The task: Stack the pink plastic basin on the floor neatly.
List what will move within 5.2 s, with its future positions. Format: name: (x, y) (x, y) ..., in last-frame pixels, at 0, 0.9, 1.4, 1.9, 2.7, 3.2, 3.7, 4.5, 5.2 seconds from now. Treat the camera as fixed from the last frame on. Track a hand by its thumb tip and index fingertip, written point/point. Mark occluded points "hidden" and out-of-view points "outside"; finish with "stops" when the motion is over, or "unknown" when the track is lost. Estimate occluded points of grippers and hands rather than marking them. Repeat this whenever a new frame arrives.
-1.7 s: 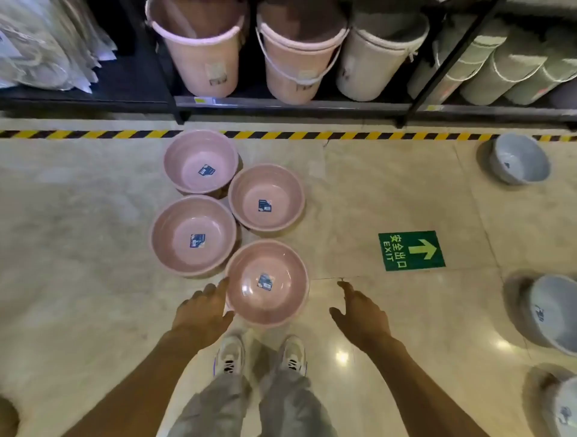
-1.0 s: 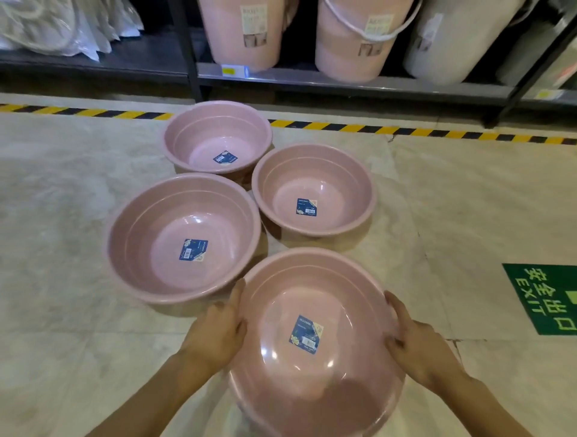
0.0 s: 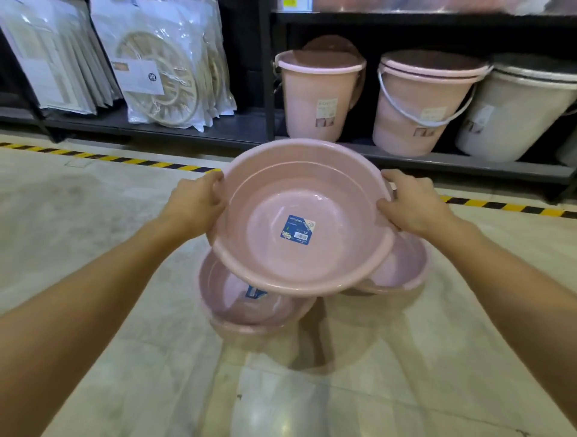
pink plastic basin: (302, 217) (259, 279) (257, 283) (258, 281) (347, 182) (375, 243) (372, 245) (382, 225) (319, 128)
pink plastic basin: (252, 297) hidden hidden hidden (350, 190) hidden hidden hidden (315, 145)
pink plastic basin: (392, 264) (392, 264) (392, 264) (392, 264) (392, 264) hidden hidden (382, 233) (321, 137)
left hand: (219, 195)/(222, 173) (196, 272)/(195, 255) (198, 280)/(197, 256) (204, 284)/(192, 256) (285, 175)/(283, 158) (321, 232)/(316, 225) (323, 238)/(319, 225) (328, 223)/(321, 200) (265, 136)/(253, 117)
right hand: (382, 200)/(381, 176) (315, 257)/(318, 252) (309, 267)/(315, 254) (306, 277)/(314, 251) (414, 190)/(423, 169) (428, 250)/(436, 236) (422, 258)/(430, 245) (430, 238)/(440, 223) (369, 132)/(373, 119)

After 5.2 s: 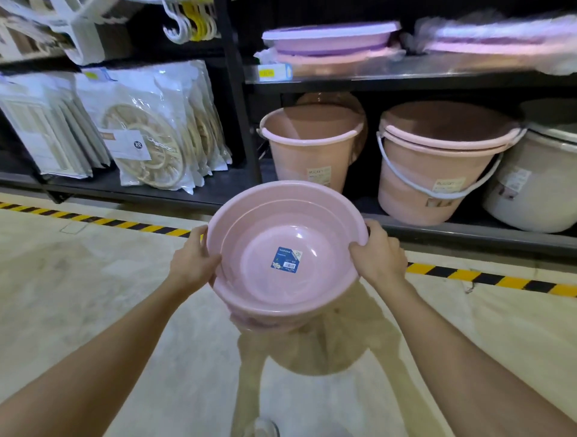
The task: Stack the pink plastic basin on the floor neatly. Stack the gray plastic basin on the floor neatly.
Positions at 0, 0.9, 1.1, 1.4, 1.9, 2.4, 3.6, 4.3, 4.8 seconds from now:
pink plastic basin: (287, 247) (273, 266) (277, 277) (277, 278) (275, 277) (275, 248) hidden hidden hidden
pink plastic basin: (287, 258) (274, 273) hidden hidden hidden hidden hidden hidden hidden
pink plastic basin: (287, 265) (275, 278) hidden hidden hidden hidden hidden hidden hidden
left hand: (221, 256)/(211, 228) (224, 273)/(222, 256) (229, 280)/(226, 263) (235, 278)/(229, 260) (234, 281)/(228, 259) (296, 201)/(295, 179) unknown
right hand: (355, 244)/(361, 222) (320, 265)/(323, 251) (321, 272)/(326, 259) (321, 277)/(326, 263) (313, 280)/(322, 259) (347, 207)/(361, 192) unknown

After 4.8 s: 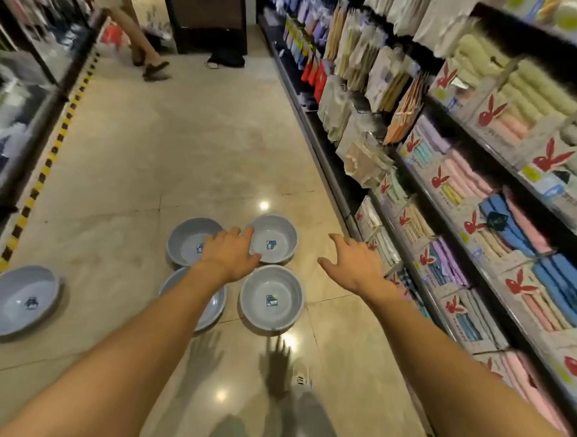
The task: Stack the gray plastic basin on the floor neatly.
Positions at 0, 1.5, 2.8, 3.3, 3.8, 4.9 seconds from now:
gray plastic basin: (271, 297) (272, 302) (274, 235) (273, 243) (272, 244) (271, 250)
left hand: (260, 253)/(250, 229) (246, 302)/(240, 284) (247, 233)/(243, 228) (247, 240)/(243, 238) (252, 245)/(245, 238) (175, 311)/(158, 306)
right hand: (319, 256)/(332, 233) (298, 296)/(300, 279) (299, 230)/(302, 225) (298, 237)/(301, 236) (294, 241)/(301, 235) (218, 282)/(218, 268)

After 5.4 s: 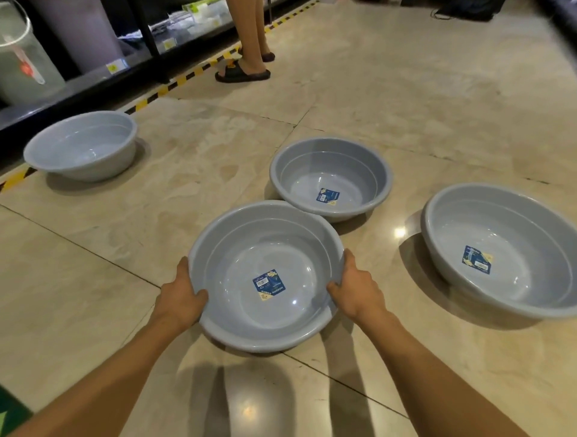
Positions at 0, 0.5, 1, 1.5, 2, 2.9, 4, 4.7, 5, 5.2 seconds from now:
gray plastic basin: (267, 275) (232, 265) (425, 133) outside (526, 227) (516, 243) (509, 231) stops
gray plastic basin: (331, 178) (331, 178) (331, 178) (331, 178) (331, 178) (331, 178) (331, 175) (430, 98) (538, 141) (542, 181)
left hand: (206, 292)/(192, 261) (161, 286)/(147, 257) (328, 134)/(318, 95) (516, 127)/(507, 90) (447, 206)/(439, 176) (455, 219)/(437, 198) (275, 183)/(249, 173) (359, 117)/(349, 112) (449, 137)/(437, 129) (461, 170)/(449, 159)
right hand: (331, 281)/(345, 249) (305, 262)/(317, 231) (538, 161)/(557, 142) outside outside outside (374, 174)/(381, 162) (499, 102)/(509, 87) outside outside

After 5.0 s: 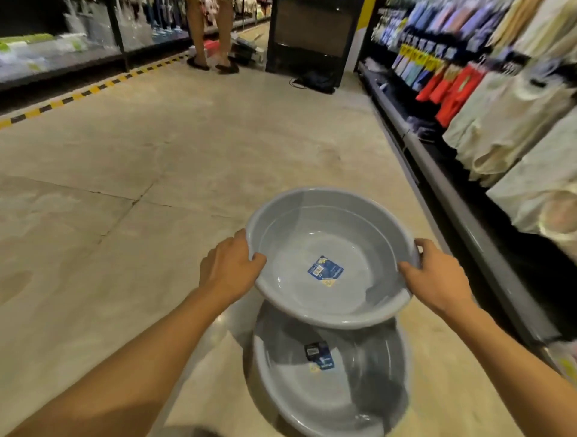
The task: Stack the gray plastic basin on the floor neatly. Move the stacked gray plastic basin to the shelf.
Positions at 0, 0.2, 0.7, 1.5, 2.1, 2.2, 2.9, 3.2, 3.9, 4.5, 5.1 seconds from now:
gray plastic basin: (332, 257) (340, 291) (340, 317) (327, 348) (325, 343) (321, 333) (107, 23) hidden hidden hidden outside
left hand: (259, 252)/(251, 239) (276, 285)/(269, 268) (281, 312)/(269, 297) (281, 341)/(273, 300) (270, 336)/(261, 292) (265, 326)/(256, 284) unknown
right hand: (399, 259)/(413, 239) (410, 300)/(425, 279) (416, 336)/(432, 309) (396, 367)/(411, 339) (389, 356)/(403, 325) (384, 342)/(396, 310) outside unknown

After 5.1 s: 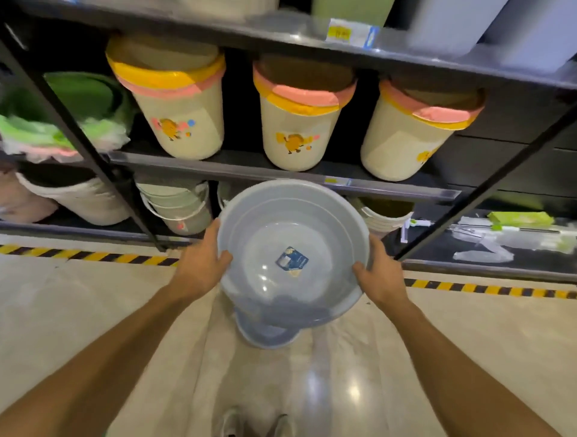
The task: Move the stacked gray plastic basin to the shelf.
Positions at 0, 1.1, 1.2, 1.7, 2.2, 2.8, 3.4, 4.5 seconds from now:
gray plastic basin: (293, 253) (274, 311) (274, 312) (272, 310) (222, 273) outside outside outside
left hand: (226, 251)/(218, 214) (240, 313)/(236, 298) (241, 311)/(236, 295) (243, 311)/(234, 292) (171, 290)/(150, 260) outside unknown
right hand: (354, 263)/(363, 233) (304, 313)/(311, 300) (304, 313)/(310, 299) (298, 310)/(305, 292) (269, 267)/(271, 237) (21, 148)/outside outside outside

